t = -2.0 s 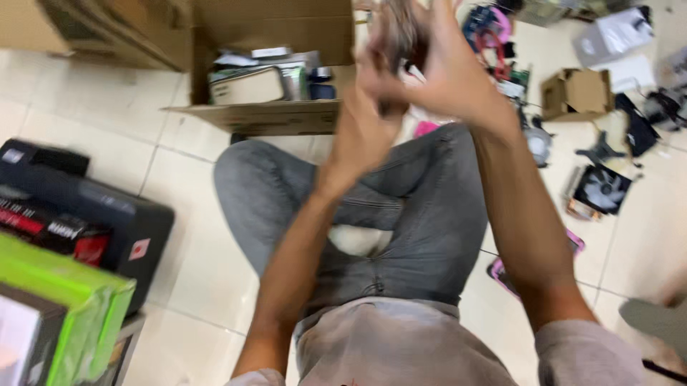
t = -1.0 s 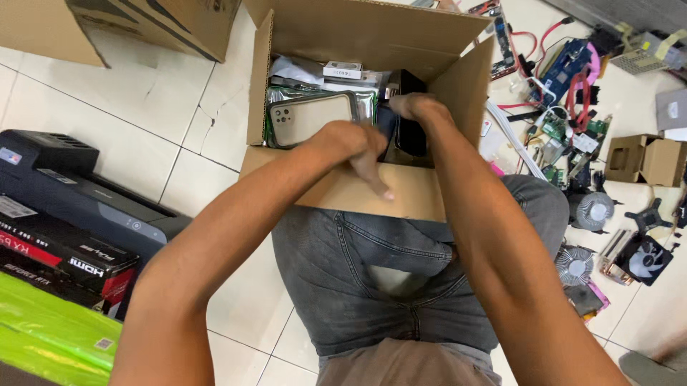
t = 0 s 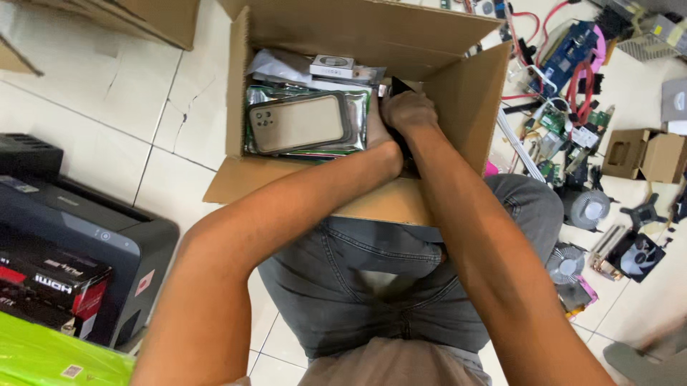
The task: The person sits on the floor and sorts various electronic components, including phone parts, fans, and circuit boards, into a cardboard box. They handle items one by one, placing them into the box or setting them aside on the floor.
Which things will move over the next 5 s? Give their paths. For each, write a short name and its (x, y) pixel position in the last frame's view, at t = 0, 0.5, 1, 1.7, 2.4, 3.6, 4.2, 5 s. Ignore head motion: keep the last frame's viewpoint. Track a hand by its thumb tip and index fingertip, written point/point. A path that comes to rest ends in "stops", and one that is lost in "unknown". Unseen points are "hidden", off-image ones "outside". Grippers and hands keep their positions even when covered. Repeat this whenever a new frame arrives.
stack of black phone screens: (399, 107) (403, 121) (405, 127) (406, 111) (401, 112) (401, 136) (398, 140) (396, 153)
left hand: (354, 128)/(378, 115) (354, 124)/(375, 115) (372, 112)/(375, 94) (354, 124)/(375, 94) (381, 122)/(380, 103) (380, 139)/(388, 117) (378, 150)/(379, 123) (387, 142)/(384, 111)
right hand: (393, 106)/(418, 105) (382, 95)/(403, 117) (388, 143)/(400, 147) (408, 124)/(418, 113) (404, 138)/(408, 115) (402, 147)/(407, 143) (388, 93)/(386, 96) (399, 112)/(393, 96)

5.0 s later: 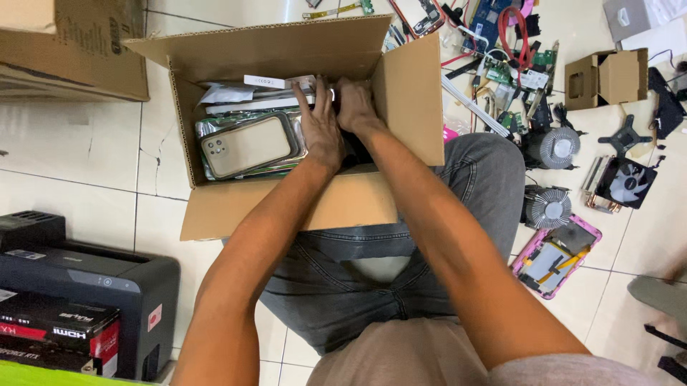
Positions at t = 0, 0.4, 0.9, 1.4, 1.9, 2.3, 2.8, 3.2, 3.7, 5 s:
stack of black phone screens: (354, 145) (350, 149) (344, 143) (342, 148) (345, 147) (350, 148) (345, 141) (341, 143) (342, 133) (342, 133)
bunch of green circuit boards: (524, 75) (524, 75) (524, 75) (524, 75) (524, 75) (524, 75) (524, 75) (524, 75) (524, 75) (588, 46)
left hand: (340, 136)/(330, 108) (333, 134)/(326, 110) (322, 144)/(326, 108) (330, 126)/(330, 96) (332, 132)/(329, 107) (336, 133)/(331, 108) (315, 147)/(320, 109) (332, 147)/(324, 113) (591, 129)/(587, 95) (522, 69)/(538, 28)
right hand: (341, 106)/(333, 92) (339, 116)/(327, 86) (345, 115)/(330, 90) (332, 108)/(329, 84) (332, 115)/(332, 83) (337, 125)/(336, 88) (326, 96)/(321, 82) (309, 115)/(308, 99) (619, 105)/(645, 82) (588, 67)/(616, 57)

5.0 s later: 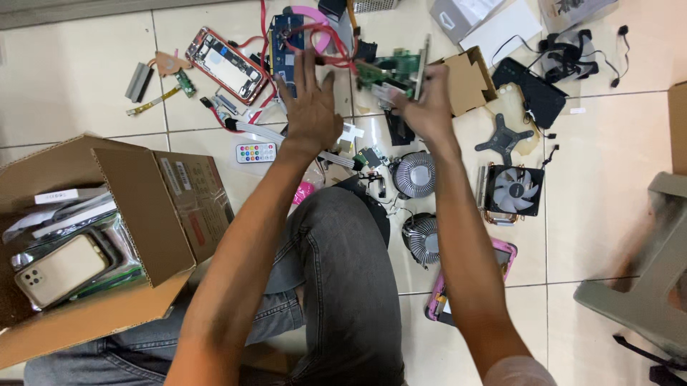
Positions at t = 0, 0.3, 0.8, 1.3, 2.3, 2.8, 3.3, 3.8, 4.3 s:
bunch of green circuit boards: (392, 75) (423, 80) (231, 116) outside outside outside (158, 230) (175, 227) (166, 237)
left hand: (336, 115)/(335, 71) (397, 84)/(367, 72) (202, 149)/(221, 119) outside outside outside (97, 271)/(114, 242) (153, 259)/(149, 216) (149, 255)/(137, 205)
right hand: (394, 98)/(417, 81) (421, 108)/(452, 95) (242, 206)/(259, 169) outside outside outside (120, 226)/(135, 207) (135, 243)/(169, 211) (118, 256)/(146, 210)

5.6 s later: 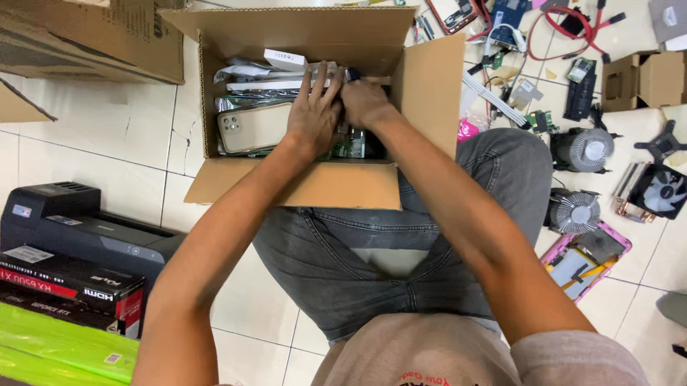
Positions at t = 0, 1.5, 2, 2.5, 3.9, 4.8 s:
bunch of green circuit boards: (354, 142) hidden hidden (391, 140) stops
bunch of black phone batteries: (577, 96) hidden (637, 58) (543, 136) (585, 102) (555, 122)
small green circuit module: (580, 71) hidden hidden (642, 121) (560, 128) (560, 128)
left hand: (346, 134)/(344, 94) (591, 100)/(580, 101) (636, 77)/(615, 65) (564, 160)/(542, 138) (599, 111)/(577, 102) (556, 137)/(537, 92)
right hand: (346, 115)/(348, 101) (571, 66)/(598, 65) (650, 35)/(655, 23) (598, 127)/(585, 144) (570, 101)/(601, 101) (572, 130)/(571, 123)

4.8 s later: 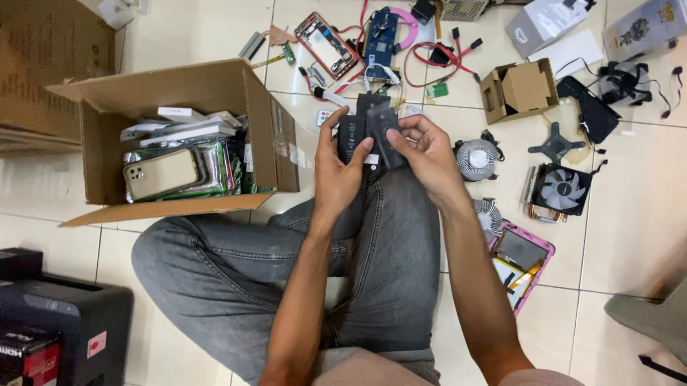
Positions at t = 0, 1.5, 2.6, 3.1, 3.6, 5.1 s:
bunch of black phone batteries: (368, 131) (372, 141) (364, 147) (362, 145) (385, 151) (169, 126)
left hand: (368, 142)/(341, 107) (364, 161)/(344, 135) (337, 149)/(333, 122) (367, 154)/(347, 133) (334, 159)/(328, 128) (159, 147)/(140, 113)
right hand: (392, 136)/(395, 131) (390, 149)/(390, 145) (359, 175)/(380, 141) (377, 171)/(381, 147) (397, 157)/(391, 135) (167, 127)/(162, 101)

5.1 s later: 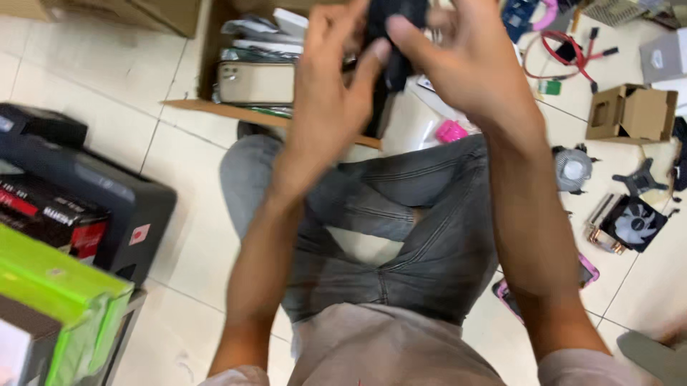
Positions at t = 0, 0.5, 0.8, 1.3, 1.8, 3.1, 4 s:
open cardboard box: (284, 64) (313, 78) (320, 81) stops
bunch of black phone batteries: (395, 32) (341, 70) (362, 76) hidden hidden (354, 67) (365, 78)
left hand: (380, 52)/(372, 5) (338, 156)/(334, 102) (346, 138)/(344, 78) (375, 149)/(358, 101) (368, 142)/(358, 91) (375, 135)/(366, 92) (370, 141)/(363, 91)
right hand: (393, 32)/(397, 0) (352, 76)/(364, 64) (354, 66)/(381, 54) (354, 57)/(356, 61) (357, 63)/(356, 67) (365, 65)/(362, 72) (383, 76)/(377, 67)

